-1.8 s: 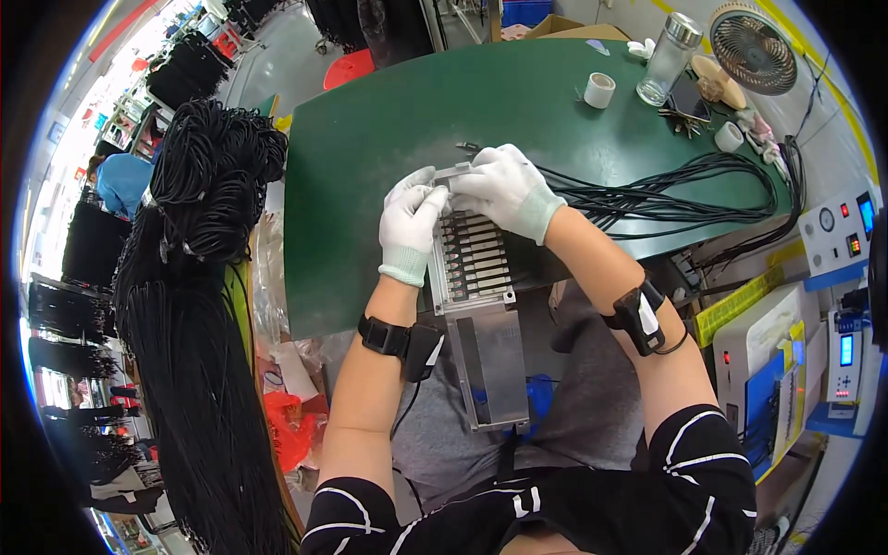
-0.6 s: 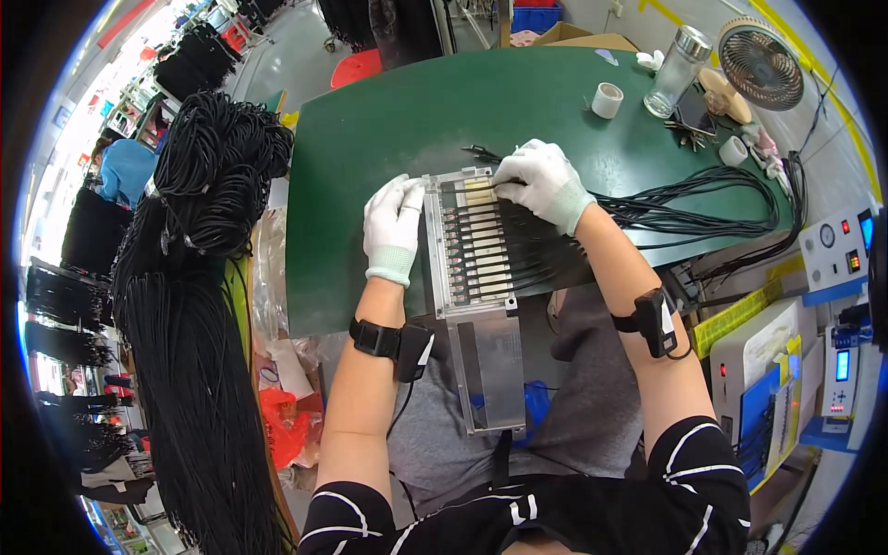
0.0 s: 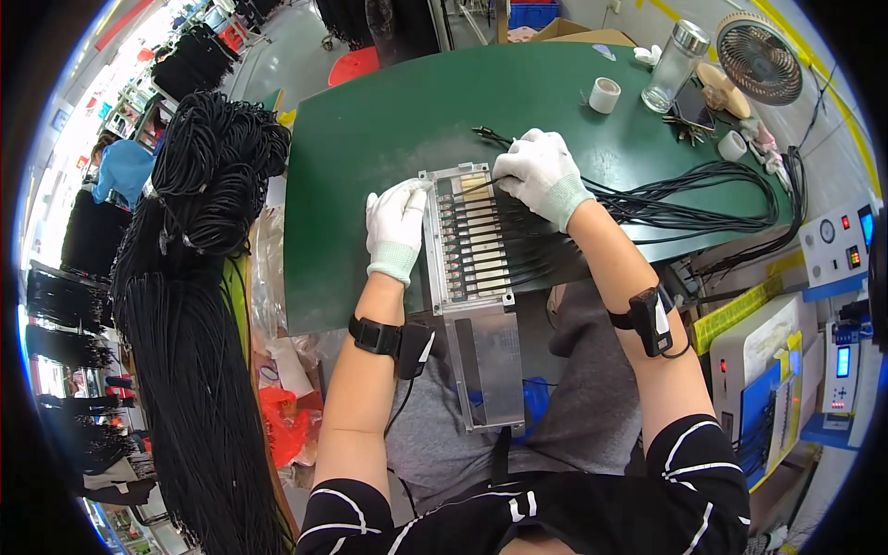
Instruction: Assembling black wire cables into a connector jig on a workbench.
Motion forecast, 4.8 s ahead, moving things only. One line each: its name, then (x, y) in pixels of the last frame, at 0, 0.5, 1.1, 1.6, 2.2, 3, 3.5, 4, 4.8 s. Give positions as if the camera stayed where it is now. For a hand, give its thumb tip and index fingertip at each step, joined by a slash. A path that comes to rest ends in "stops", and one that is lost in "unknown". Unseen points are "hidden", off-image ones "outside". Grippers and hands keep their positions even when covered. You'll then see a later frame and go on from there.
left hand: (420, 191)/(425, 187) (478, 213)/(472, 189) (445, 185)/(437, 183) (452, 186)/(445, 196) (421, 180)/(418, 185) (475, 206)/(469, 185) (438, 175)/(430, 169) (444, 179)/(438, 180) (423, 175)/(419, 178)
right hand: (505, 180)/(505, 175) (511, 153)/(518, 149) (486, 183)/(490, 175) (476, 195)/(481, 181) (501, 174)/(504, 169) (512, 149)/(521, 146) (509, 153)/(512, 143) (466, 186)/(465, 174) (487, 171)/(490, 165)

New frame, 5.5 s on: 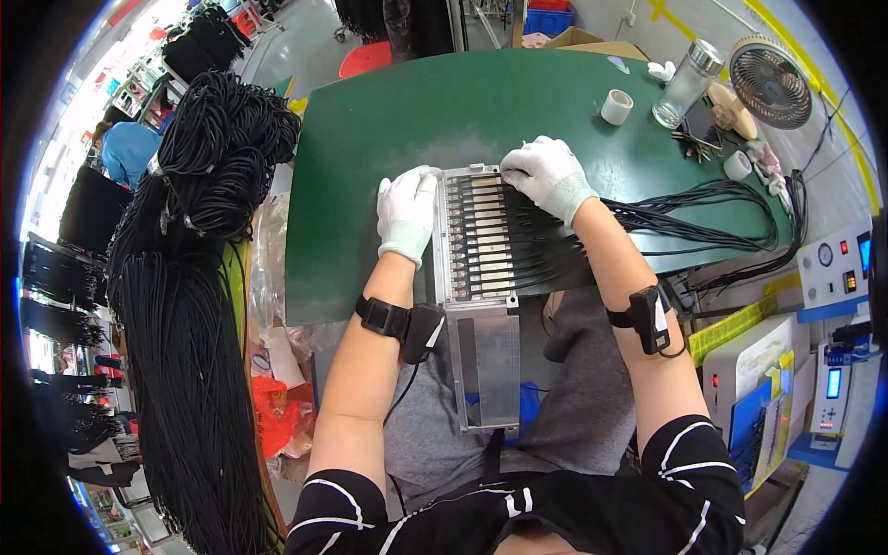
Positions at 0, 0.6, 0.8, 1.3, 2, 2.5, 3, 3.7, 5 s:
metal connector jig with hinged lid: (476, 239) (476, 239) (476, 239) (476, 239) (476, 239) (464, 242) (473, 236) (473, 236) (456, 215)
metal connector jig with hinged lid: hidden hidden hidden hidden (773, 437) (773, 437) (773, 437) (763, 420) (487, 290)
bundle of black cables: hidden hidden hidden hidden hidden hidden hidden (677, 422) (536, 339)
left hand: (433, 177)/(436, 174) (429, 171)/(437, 166) (430, 172)/(437, 166) (429, 171)/(437, 167) (469, 198)/(471, 178) (395, 212)/(399, 193) (400, 262)/(416, 236) (574, 380)/(583, 369) (459, 317)/(470, 294)
right hand: (506, 174)/(509, 172) (502, 175)/(505, 173) (503, 175)/(504, 173) (501, 173)/(502, 172) (528, 307)/(494, 297) (493, 300)/(476, 265) (699, 280)/(702, 252) (767, 440)/(769, 448) (439, 187)/(452, 164)

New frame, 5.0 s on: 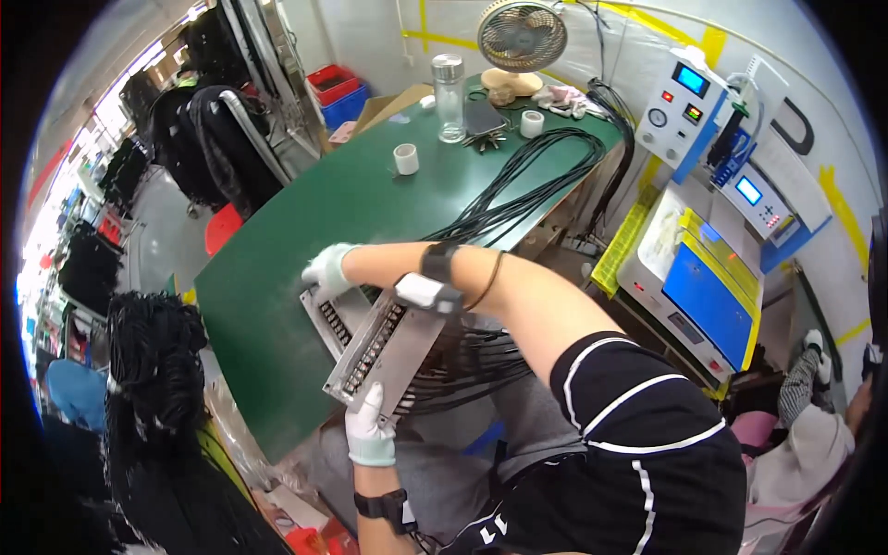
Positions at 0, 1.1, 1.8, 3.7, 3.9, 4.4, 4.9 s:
metal connector jig with hinged lid: (337, 316) (824, 166) (711, 277) (730, 247) stops
metal connector jig with hinged lid: (384, 354) (347, 286) (334, 291) (313, 288) (328, 284) (322, 288) (330, 287)
bundle of black cables: (499, 205) (732, 322) (696, 333) (717, 335) (717, 335) (710, 315) (700, 320)
bundle of black cables: (472, 368) (474, 327) stops
left hand: (378, 385)/(379, 365) (318, 310)/(326, 299) (306, 316)/(317, 304) (281, 316)/(287, 302) (294, 309)/(301, 295) (291, 311)/(298, 300) (297, 310)/(305, 301)
right hand: (315, 304)/(317, 281) (846, 193)/(821, 172) (737, 277)/(735, 287) (720, 372)/(735, 353) (734, 364)/(745, 351) (722, 279)/(726, 286) (728, 282)/(728, 283)

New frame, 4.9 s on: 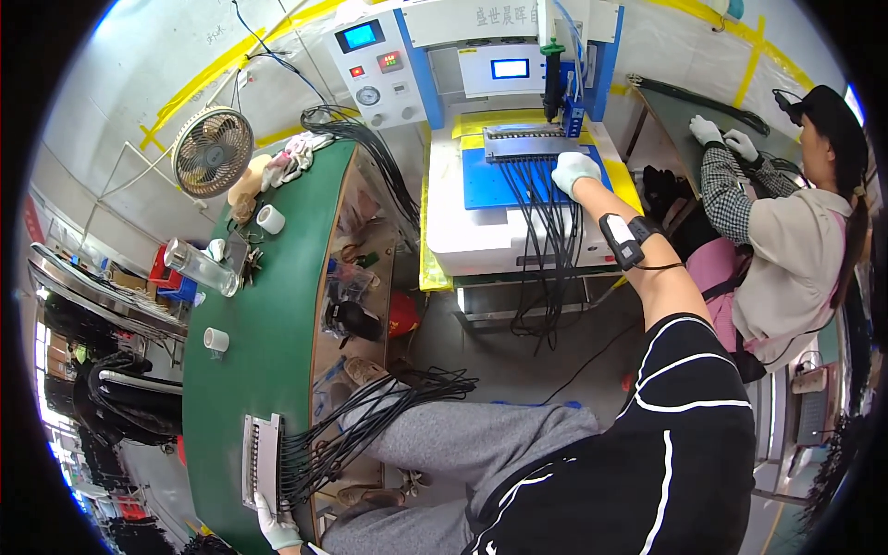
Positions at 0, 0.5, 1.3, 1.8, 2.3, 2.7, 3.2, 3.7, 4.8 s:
metal connector jig with hinged lid: (262, 462) (265, 470) (276, 465) (266, 461) (279, 461) (287, 455) (284, 455) (284, 459) (289, 461)
bundle of black cables: (368, 419) (368, 419) (344, 442) (320, 444) (320, 444) (322, 475) (314, 478) (336, 463) (201, 488)
left hand: (255, 497)/(257, 485) (274, 504)/(269, 499) (301, 504)/(276, 510) (270, 545)/(253, 535) outside (320, 500)/(275, 497) (318, 499)/(274, 495) (329, 502)/(276, 492) outside
right hand: (559, 169)/(562, 168) (352, 287)/(355, 282) (268, 418)/(282, 407) outside/(238, 542) (348, 386)/(349, 378) (344, 478)/(331, 481) (319, 481)/(328, 488) (359, 472)/(372, 470) (168, 407)/(171, 412)

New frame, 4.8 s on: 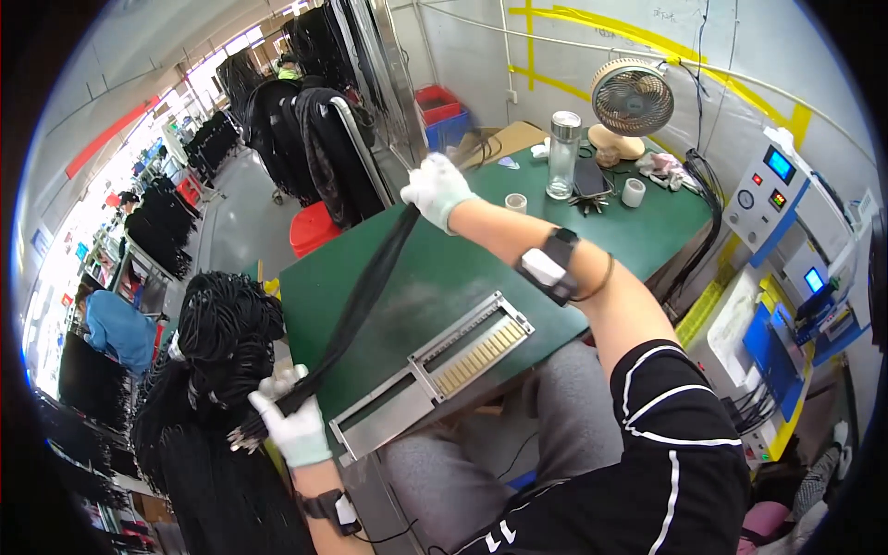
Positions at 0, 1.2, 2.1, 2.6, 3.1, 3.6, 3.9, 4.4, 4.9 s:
metal connector jig with hinged lid: (472, 347) (438, 340) (438, 330) stops
bundle of black cables: (375, 277) (403, 273) stops
bundle of black cables: hidden hidden hidden hidden (166, 461) (169, 461) (152, 457) (156, 452) (144, 491)
left hand: (250, 392)/(263, 381) (388, 447)/(374, 433) (201, 472)/(182, 469) (174, 442)/(182, 456) (151, 457)/(157, 451) (153, 459)/(158, 453) (154, 453)/(160, 454) (168, 444)/(168, 449) (123, 483)/(130, 478)
right hand: (421, 194)/(416, 200) (469, 329)/(459, 289) (462, 323)/(460, 294) (480, 312)/(472, 277) (480, 306)/(472, 275) (484, 302)/(473, 274) (481, 305)/(473, 275) (482, 306)/(472, 276) (481, 294)/(476, 269)

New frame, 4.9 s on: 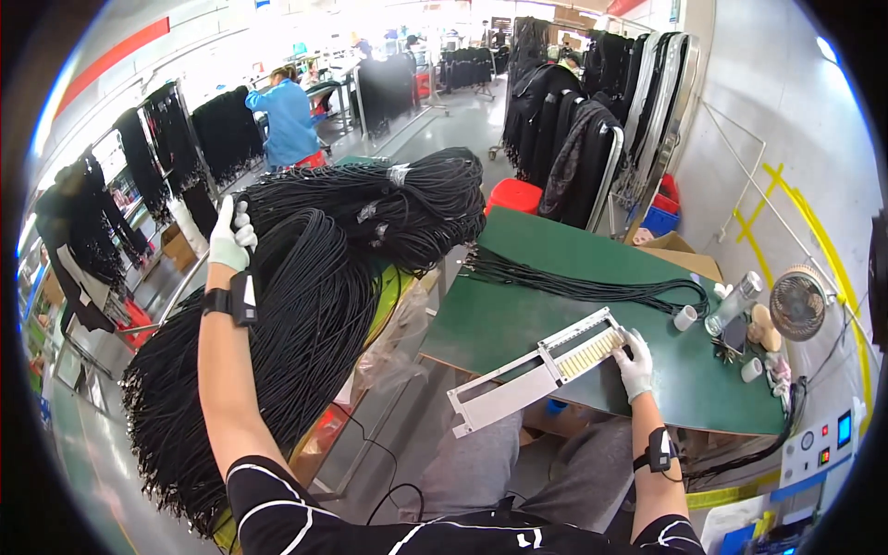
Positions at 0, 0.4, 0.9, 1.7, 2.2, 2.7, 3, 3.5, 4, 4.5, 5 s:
metal connector jig with hinged lid: (583, 347) (583, 347) (583, 347) (583, 347) (583, 347) (583, 347) (583, 347) (571, 346) (568, 348) (574, 349) (551, 339)
bundle of black cables: (241, 222) (251, 248) (282, 326) (386, 267) (580, 349) (666, 392) (692, 395) (686, 388) (679, 387) stops
left hand: (231, 200)/(242, 204) (275, 253)/(273, 262) (265, 346)/(253, 333) (130, 300)/(124, 288) (318, 260)/(323, 248) (569, 353)/(571, 347) (593, 365)/(595, 355) (510, 370)/(512, 341) (529, 401)/(524, 363) (542, 394)/(554, 369) (529, 384)/(533, 365)
right hand: (617, 349)/(629, 331) (495, 304)/(477, 297) (274, 279)/(271, 292) (578, 238)/(557, 253) (694, 349)/(691, 339) (742, 383)/(758, 377) (608, 376)/(614, 354) (613, 362)/(614, 353) (608, 373)/(605, 358) stops

